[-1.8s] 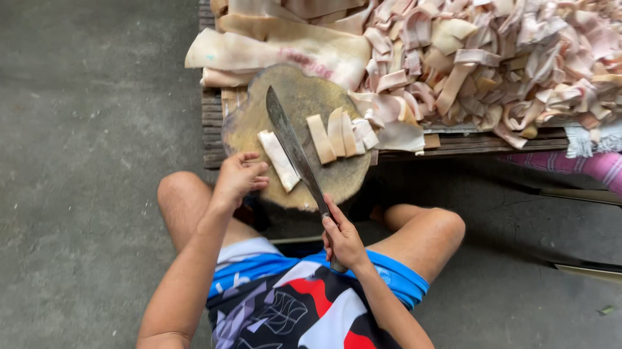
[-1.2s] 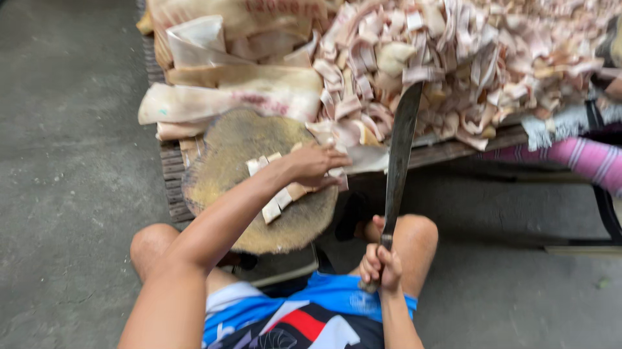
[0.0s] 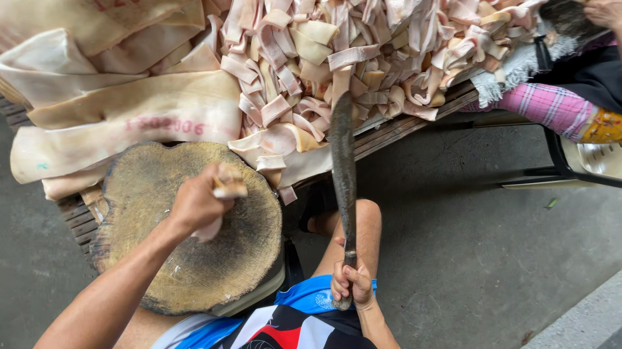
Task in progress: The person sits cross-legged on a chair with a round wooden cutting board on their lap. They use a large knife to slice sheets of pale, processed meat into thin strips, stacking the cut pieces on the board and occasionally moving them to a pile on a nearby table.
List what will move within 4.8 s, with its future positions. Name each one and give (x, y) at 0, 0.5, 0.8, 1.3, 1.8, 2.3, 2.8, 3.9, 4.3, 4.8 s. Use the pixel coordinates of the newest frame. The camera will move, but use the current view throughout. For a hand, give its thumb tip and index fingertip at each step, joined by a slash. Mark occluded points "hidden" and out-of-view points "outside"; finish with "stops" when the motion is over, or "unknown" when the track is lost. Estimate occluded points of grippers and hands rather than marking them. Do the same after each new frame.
large knife: (345, 189) (374, 181) (373, 181) (373, 195) (355, 213) (351, 215) (351, 211) (277, 239) (274, 245) (295, 248)
rectangular pale pork skin sheet: (290, 155) (290, 155) (290, 155) (309, 144) (300, 146) (299, 163) (299, 65) (232, 250) stops
left hand: (237, 198)/(235, 175) outside (293, 92)/(291, 73) (303, 111)/(295, 117) (282, 132)/(285, 112) (301, 146)/(313, 137) (280, 83)/(281, 67) (173, 273)/(180, 263) (184, 286)/(185, 269) (175, 284)/(175, 270)
right hand: (348, 267)/(338, 237) (365, 242)/(357, 218) (367, 243)/(358, 220) (365, 262)/(357, 237) (349, 276)/(343, 251) (343, 272)/(340, 250) (344, 274)/(340, 251) (314, 295)/(312, 262) (308, 307)/(303, 281) (326, 321)/(328, 307)

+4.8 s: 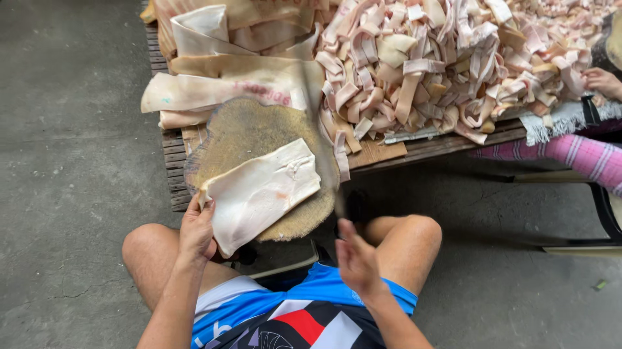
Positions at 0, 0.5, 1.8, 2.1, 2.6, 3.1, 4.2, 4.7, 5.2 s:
large knife: (328, 165) (322, 130) (315, 149) (283, 180) (309, 160) (307, 133) (287, 168) (263, 178) (281, 146)
rectangular pale pork skin sheet: (260, 194) (261, 190) (269, 181) (266, 181) (256, 186) (254, 181) (249, 177) (252, 172) (266, 169)
left hand: (211, 199)/(214, 189) (213, 196)/(213, 183) (236, 179)/(238, 168) (237, 178)/(237, 168) (223, 189)/(226, 182) (227, 193)/(223, 182) (235, 187)/(233, 179) (236, 186)/(238, 186) (230, 189)/(234, 188)
right hand: (338, 241)/(346, 217) (350, 245)/(359, 213) (344, 237)/(345, 206) (318, 240)/(316, 216) (330, 222)/(331, 196) (344, 247)/(349, 216) (317, 227)/(316, 199) (296, 244)/(294, 217) (313, 252)/(316, 228)

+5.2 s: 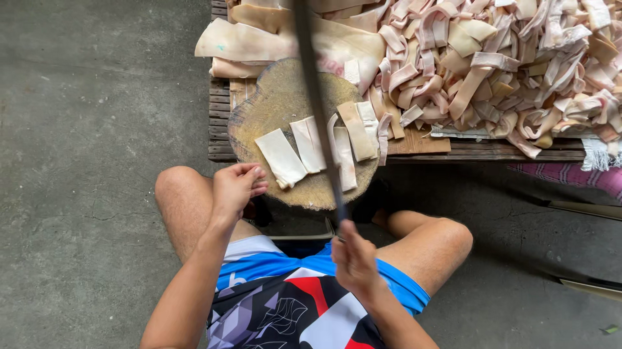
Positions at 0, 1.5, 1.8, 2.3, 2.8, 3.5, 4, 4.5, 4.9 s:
large knife: (323, 131) (422, 167) (423, 169) (424, 167) (435, 169) (429, 167) (433, 169) (442, 174) (408, 174)
rectangular pale pork skin sheet: (296, 152) (306, 156) (316, 160) (318, 104) hidden hidden hidden hidden hidden
long stamped pork skin sheet: (287, 41) (287, 41) (287, 41) (287, 41) (287, 41) (287, 41) (341, 10) outside (292, 159)
left hand: (258, 166)/(261, 166) (296, 143)/(324, 144) (294, 156)/(306, 143) (321, 113)/(316, 113) (496, 25)/(496, 15) (344, 90)/(341, 57) (337, 1)/outside outside (234, 164)/(246, 148)
right hand: (335, 244)/(345, 221) (407, 219)/(418, 201) (410, 217)/(420, 201) (411, 214)/(418, 199) (418, 217)/(426, 203) (414, 220)/(423, 203) (419, 223)/(428, 206) (425, 233)/(435, 213) (400, 243)/(413, 218)

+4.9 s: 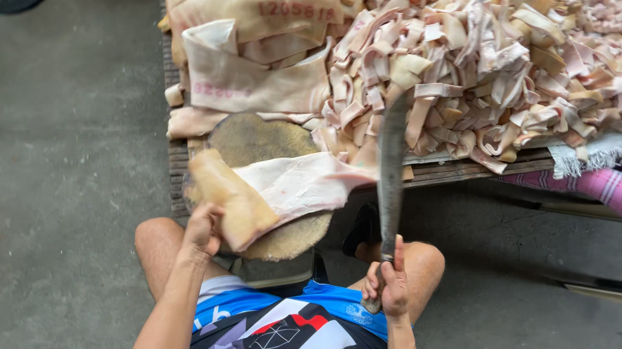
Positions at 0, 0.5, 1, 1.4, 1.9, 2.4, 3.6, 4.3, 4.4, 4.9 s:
large knife: (391, 194) (322, 173) (313, 195) (323, 176) (332, 175) (312, 190) (375, 171) (320, 164) (346, 170) (305, 170)
long stamped pork skin sheet: (277, 189) (287, 188) (281, 192) (252, 188) (250, 187) (258, 203) (246, 199) (240, 201) (238, 201) (250, 198)
left hand: (218, 203)/(230, 184) (240, 192)/(237, 178) (230, 200)/(230, 182) (231, 179)/(199, 156) (207, 188)/(196, 166) (213, 200)/(214, 189) (203, 194)/(208, 187) (198, 198)/(198, 186) (195, 198)/(197, 187) (215, 187)/(215, 178)
right hand: (387, 264)/(399, 237) (337, 252)/(344, 220) (331, 251)/(333, 226) (337, 231)/(340, 204) (340, 227)/(346, 201) (327, 247)/(330, 221) (343, 288)/(346, 273) (339, 263)/(346, 233) (346, 277)/(361, 260) (335, 262)/(340, 227)

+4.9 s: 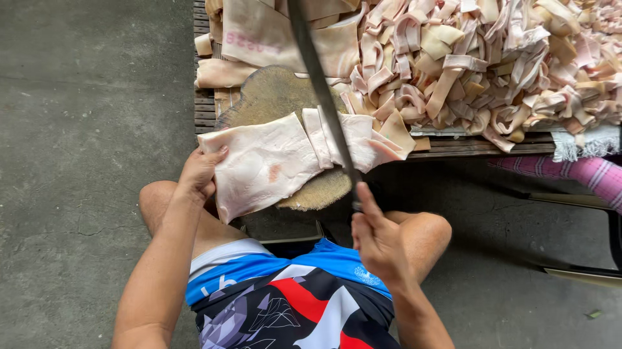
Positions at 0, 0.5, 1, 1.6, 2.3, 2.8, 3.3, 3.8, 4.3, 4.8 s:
large knife: (334, 126) (307, 151) (301, 149) (295, 150) (297, 152) (307, 143) (450, 134) (308, 167) (301, 165) (418, 167)
long stamped pork skin sheet: (260, 163) (255, 160) (248, 158) (267, 164) (265, 163) (278, 163) (278, 156) (262, 156) (258, 168) (242, 136)
left hand: (227, 146)/(227, 138) (223, 144)/(223, 132) (225, 145)/(238, 129) (235, 145)/(234, 137) (235, 144)/(232, 130) (253, 140)/(252, 136) (250, 135)/(250, 128) (232, 140)/(229, 133) (215, 144)/(218, 135) (309, 144)/(283, 106)
right hand: (357, 219)/(363, 186) (328, 222)/(328, 197) (322, 206)/(323, 178) (314, 213)/(315, 187) (319, 218)/(318, 194) (330, 217)/(333, 191) (369, 235)/(374, 219) (328, 219)/(328, 194) (314, 222)/(323, 185) (401, 235)/(393, 225)

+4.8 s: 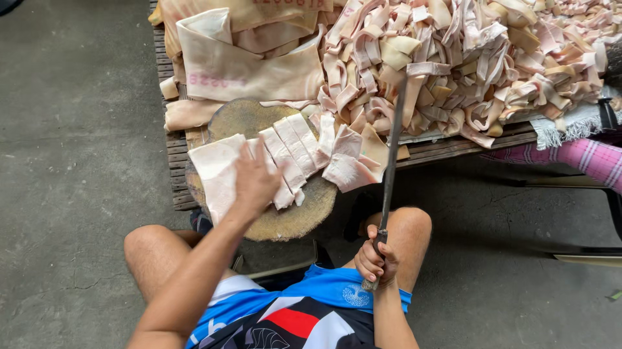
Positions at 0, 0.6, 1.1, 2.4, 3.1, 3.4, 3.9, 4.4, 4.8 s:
large knife: (391, 174) (401, 179) (396, 174) (402, 167) (342, 174) (342, 176) (330, 177) (299, 176) (301, 169)
long stamped pork skin sheet: (219, 174) (219, 174) (219, 174) (219, 174) (253, 168) (259, 161) (281, 187) (271, 191) (275, 186)
bunch of long white pork skin strips: (290, 155) (286, 147) (274, 163) (364, 25) (361, 68) stops
left hand: (285, 165)/(255, 131) (313, 122)/(289, 108) (295, 114)/(286, 96) (367, 43)/outside (264, 202)/(229, 207) (272, 178)/(258, 172) (241, 177)/(239, 168) (234, 184)/(228, 174) (236, 180)/(229, 169)
right hand: (383, 244)/(373, 235) (380, 232)/(375, 223) (372, 229)/(367, 219) (376, 229)/(371, 220) (343, 219)/(347, 223) (347, 212)/(344, 220) (342, 226)/(345, 205) (320, 237)/(321, 210) (324, 240)/(324, 218)

